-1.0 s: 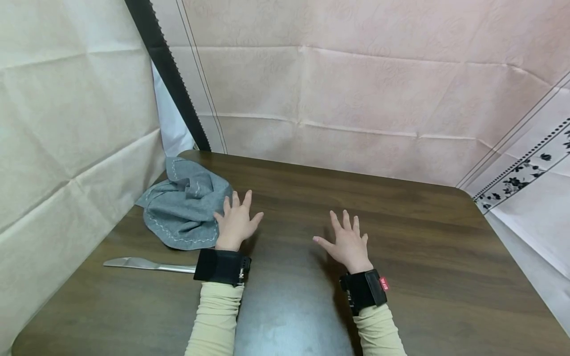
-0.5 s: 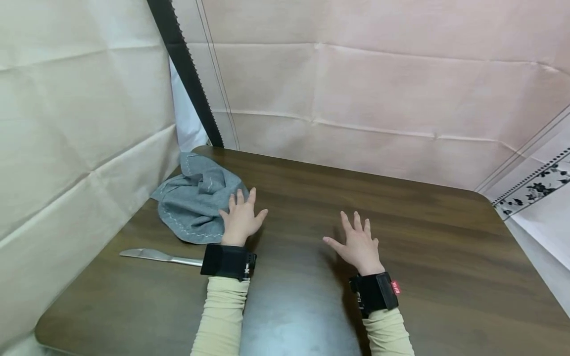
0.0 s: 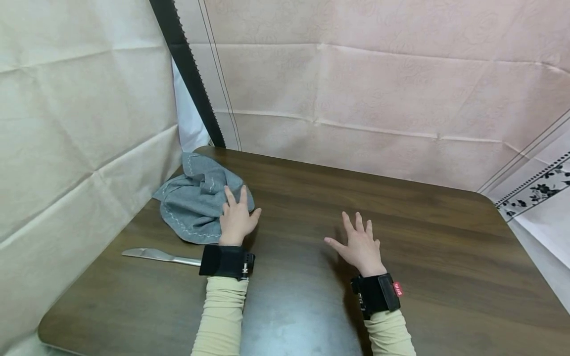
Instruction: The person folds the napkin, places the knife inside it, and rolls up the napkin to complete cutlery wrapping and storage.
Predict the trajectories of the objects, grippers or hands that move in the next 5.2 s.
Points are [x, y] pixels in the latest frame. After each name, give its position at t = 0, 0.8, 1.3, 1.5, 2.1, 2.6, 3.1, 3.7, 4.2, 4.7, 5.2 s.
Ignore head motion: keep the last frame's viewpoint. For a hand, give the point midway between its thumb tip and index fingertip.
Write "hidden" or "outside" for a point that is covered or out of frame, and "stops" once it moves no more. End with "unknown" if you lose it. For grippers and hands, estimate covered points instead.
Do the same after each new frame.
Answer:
gray cloth napkin with white stitching: [205, 199] [208, 200] [218, 201] [221, 201] [231, 202] [229, 200] [228, 200] [230, 201] [236, 202] [252, 200] [256, 205]
left hand: [250, 197] [245, 204] [249, 211] [252, 211] [263, 216] [261, 216] [261, 214] [260, 220] [262, 220] [260, 210] [261, 204]

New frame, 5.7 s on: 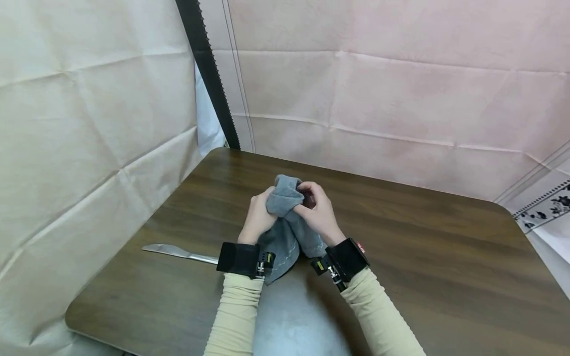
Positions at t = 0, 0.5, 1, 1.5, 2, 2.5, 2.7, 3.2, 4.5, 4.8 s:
gray cloth napkin with white stitching: [288, 220] [323, 223] [357, 226] [365, 234] [362, 239] [358, 243] stops
left hand: [278, 199] [317, 198] [352, 200] [362, 213] [360, 223] [351, 234] [343, 234] [324, 242] [304, 236] [300, 234]
right hand: [293, 195] [332, 191] [370, 195] [386, 210] [379, 221] [372, 238] [378, 242] [387, 262] [408, 270] [413, 272]

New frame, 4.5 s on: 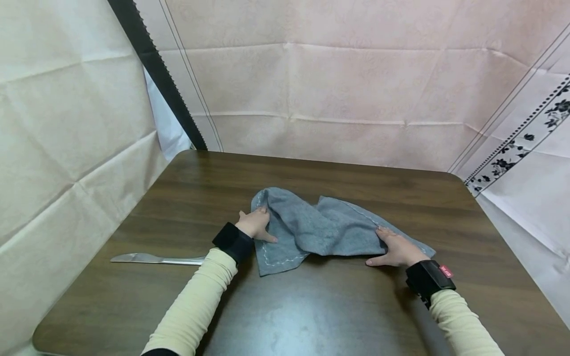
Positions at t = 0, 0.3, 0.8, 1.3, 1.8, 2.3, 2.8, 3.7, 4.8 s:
gray cloth napkin with white stitching: [324, 228] [324, 228] [324, 225] [322, 223] [320, 221] [320, 221] [313, 221] [315, 213] [319, 208]
left hand: [271, 226] [268, 225] [261, 221] [254, 220] [246, 219] [253, 224] [264, 237] stops
right hand: [368, 246] [372, 246] [378, 247] [383, 248] [389, 250] [380, 235] [335, 207] [349, 200] [349, 225]

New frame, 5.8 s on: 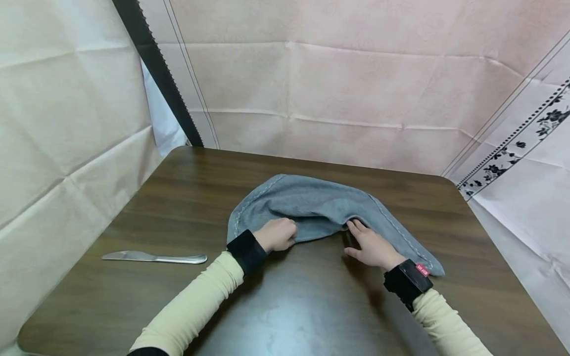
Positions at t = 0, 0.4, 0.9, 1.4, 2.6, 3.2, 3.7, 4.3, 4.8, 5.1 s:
gray cloth napkin with white stitching: [319, 206] [320, 203] [322, 203] [321, 203] [323, 209] [324, 221] stops
left hand: [289, 241] [288, 224] [293, 218] [283, 216] [266, 223] [296, 232] [340, 294] [322, 308] [304, 269] [296, 265]
right hand: [345, 235] [348, 232] [345, 224] [352, 214] [373, 246] [321, 308] unknown

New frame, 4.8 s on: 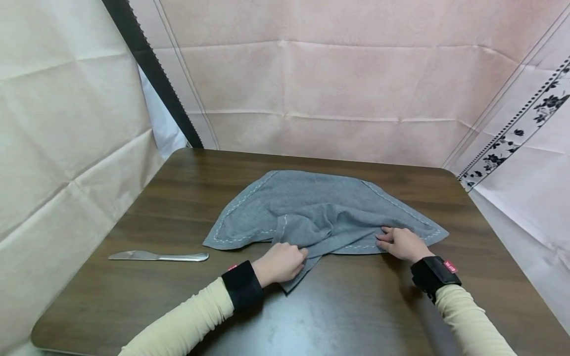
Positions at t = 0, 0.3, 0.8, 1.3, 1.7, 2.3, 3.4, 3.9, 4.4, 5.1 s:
gray cloth napkin with white stitching: [321, 216] [321, 219] [332, 220] [331, 223] [326, 226] [334, 223] [323, 235] [322, 236] stops
left hand: [301, 264] [294, 259] [285, 246] [281, 241] [281, 242] [276, 244] [254, 275] [273, 226] [277, 237] [268, 229]
right hand: [375, 242] [378, 256] [371, 286] [362, 272] [350, 215] [356, 217] [360, 216] [359, 217] [361, 220] [361, 222]

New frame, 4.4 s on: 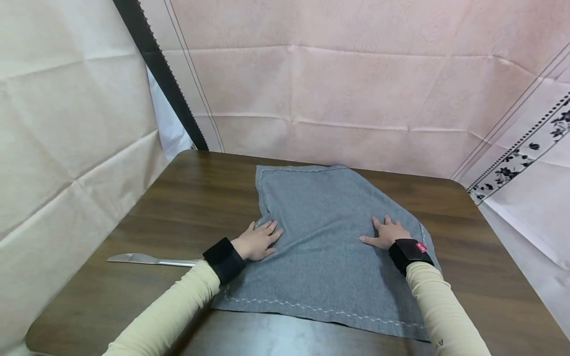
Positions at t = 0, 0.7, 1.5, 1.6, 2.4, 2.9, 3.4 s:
left hand: [278, 242] [270, 233] unknown
right hand: [366, 228] [365, 230] [364, 230] [364, 231] [401, 223] [385, 221] unknown

